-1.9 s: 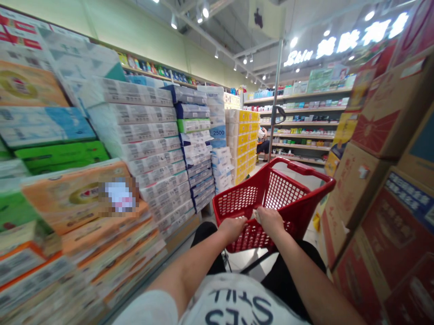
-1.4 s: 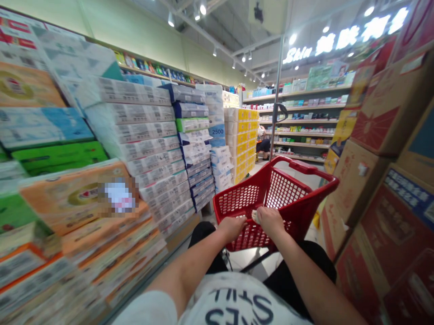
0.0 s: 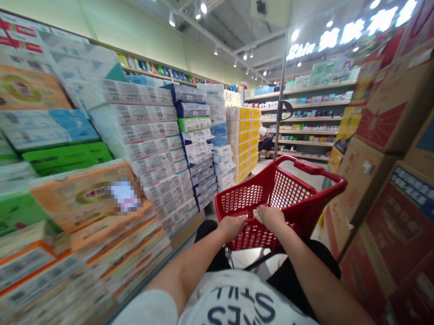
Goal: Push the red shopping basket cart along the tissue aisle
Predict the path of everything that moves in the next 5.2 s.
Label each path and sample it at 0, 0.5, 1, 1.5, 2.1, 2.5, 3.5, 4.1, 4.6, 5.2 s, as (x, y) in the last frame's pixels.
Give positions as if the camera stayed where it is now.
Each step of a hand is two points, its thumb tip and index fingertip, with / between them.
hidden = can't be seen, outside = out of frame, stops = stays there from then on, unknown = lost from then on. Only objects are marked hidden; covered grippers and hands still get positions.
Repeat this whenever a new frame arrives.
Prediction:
red shopping basket cart: (275, 204) (273, 202) (269, 199) (269, 195) (268, 195) (268, 195) (268, 196) (267, 195) (260, 199) (260, 200)
crumpled whitish wiping cloth: (258, 215) (257, 217) (258, 214) (267, 208) (265, 208) (267, 207) (281, 203) (272, 204) (265, 204) (268, 202)
left hand: (246, 223)/(245, 222) (248, 222)/(245, 221) (250, 221)/(248, 220) (251, 216)/(250, 216) (249, 216)/(248, 215) (249, 216)/(247, 215) (247, 216)/(247, 216) (239, 211)/(240, 208) (250, 213)/(252, 205) (253, 211)/(253, 202)
right hand: (257, 210)/(261, 215) (260, 211)/(259, 212) (262, 210)/(261, 210) (270, 204)/(268, 205) (271, 206)/(266, 204) (272, 206)/(267, 203) (284, 201)/(279, 199) (278, 203)/(272, 200) (269, 202)/(264, 200) (273, 200)/(270, 198)

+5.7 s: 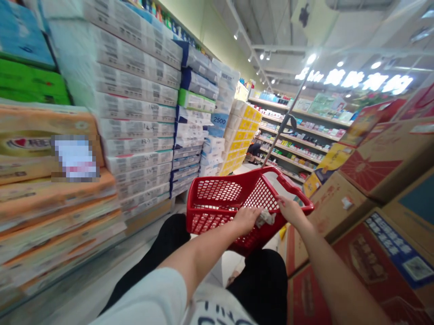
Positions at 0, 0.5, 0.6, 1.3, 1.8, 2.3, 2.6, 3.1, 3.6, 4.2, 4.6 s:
crumpled whitish wiping cloth: (266, 218) (266, 213) (266, 213) (257, 211) (257, 214) (257, 214) (258, 217) (253, 215) (253, 215) (251, 218) (249, 221)
left hand: (256, 219)/(262, 208) (258, 218)/(265, 206) (257, 217)/(265, 206) (256, 210)/(252, 205) (255, 216)/(257, 209) (256, 218)/(257, 212) (256, 216)/(256, 211) (251, 212)/(250, 210) (253, 212)/(249, 209) (253, 211)/(248, 212) (252, 208)/(246, 212)
right hand: (278, 201)/(274, 197) (286, 203)/(286, 206) (287, 203)/(288, 207) (281, 207)/(282, 211) (272, 208)/(273, 213) stops

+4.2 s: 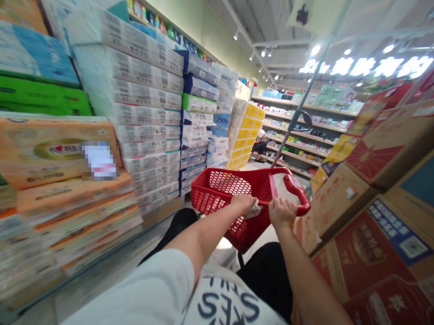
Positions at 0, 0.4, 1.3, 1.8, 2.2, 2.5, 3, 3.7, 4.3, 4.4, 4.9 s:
red shopping basket cart: (245, 202) (245, 202) (245, 202) (245, 203) (247, 199) (250, 200) (250, 200) (252, 193) (256, 187) (256, 187) (254, 182)
crumpled whitish wiping cloth: (254, 209) (252, 212) (253, 210) (253, 210) (256, 205) (256, 206) (270, 210) (271, 207) (268, 198) (267, 198) (266, 193)
left hand: (256, 203)/(251, 204) (254, 200)/(249, 204) (254, 199)/(250, 202) (251, 201)/(250, 202) (255, 197)/(253, 200) (255, 199)/(252, 202) (270, 207)/(271, 199) (274, 198)/(273, 199) (272, 195)/(271, 194) (271, 194)/(272, 193) (267, 190)/(268, 187)
right hand: (275, 200)/(276, 205) (275, 201)/(275, 205) (275, 201)/(275, 206) (275, 199)/(275, 205) (281, 199)/(283, 197) (280, 201)/(283, 200) (281, 199)/(285, 201) (280, 199)/(279, 197) (275, 197)/(279, 194) (275, 197)/(277, 192) (273, 191)/(272, 188)

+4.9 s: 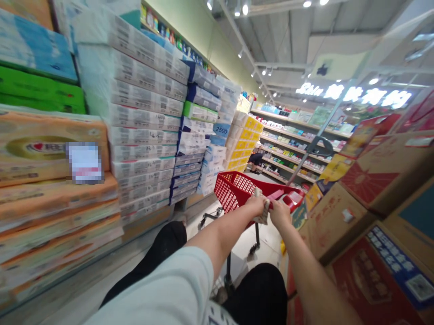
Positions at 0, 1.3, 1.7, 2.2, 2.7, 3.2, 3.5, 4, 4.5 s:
red shopping basket cart: (251, 198) (246, 211) (246, 213) (246, 211) (246, 212) (246, 212) (246, 212) (247, 216) (249, 217)
crumpled whitish wiping cloth: (262, 210) (228, 209) (227, 225) (229, 222) (228, 213) (227, 202) (226, 201) (233, 231) (234, 231)
left hand: (264, 207)/(265, 204) (229, 199)/(233, 202) (234, 202)/(237, 210) (241, 206)/(239, 211) (242, 205)/(241, 212) (242, 205)/(242, 212) (241, 206)/(241, 212) (241, 205)/(240, 213) (247, 208)/(243, 217)
right hand: (270, 209)/(270, 205) (240, 218)/(247, 220) (240, 214)/(244, 219) (245, 211)/(247, 217) (248, 212)/(249, 219) (248, 212)/(249, 219) (246, 212)/(247, 219) (247, 213)/(248, 219) (249, 214)/(250, 221)

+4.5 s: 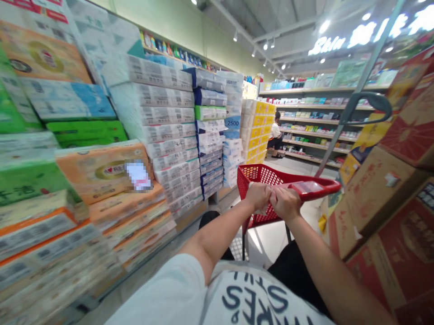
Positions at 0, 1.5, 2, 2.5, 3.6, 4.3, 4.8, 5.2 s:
red shopping basket cart: (273, 194) (282, 193) (280, 195) (280, 194) (276, 189) stops
crumpled whitish wiping cloth: (262, 208) (261, 206) (262, 206) (256, 185) (256, 183) (262, 203) (255, 183) (266, 199)
left hand: (269, 187)/(268, 195) (262, 183)/(264, 194) (262, 183)/(264, 193) (274, 190)/(275, 194) (276, 188)/(273, 192) stops

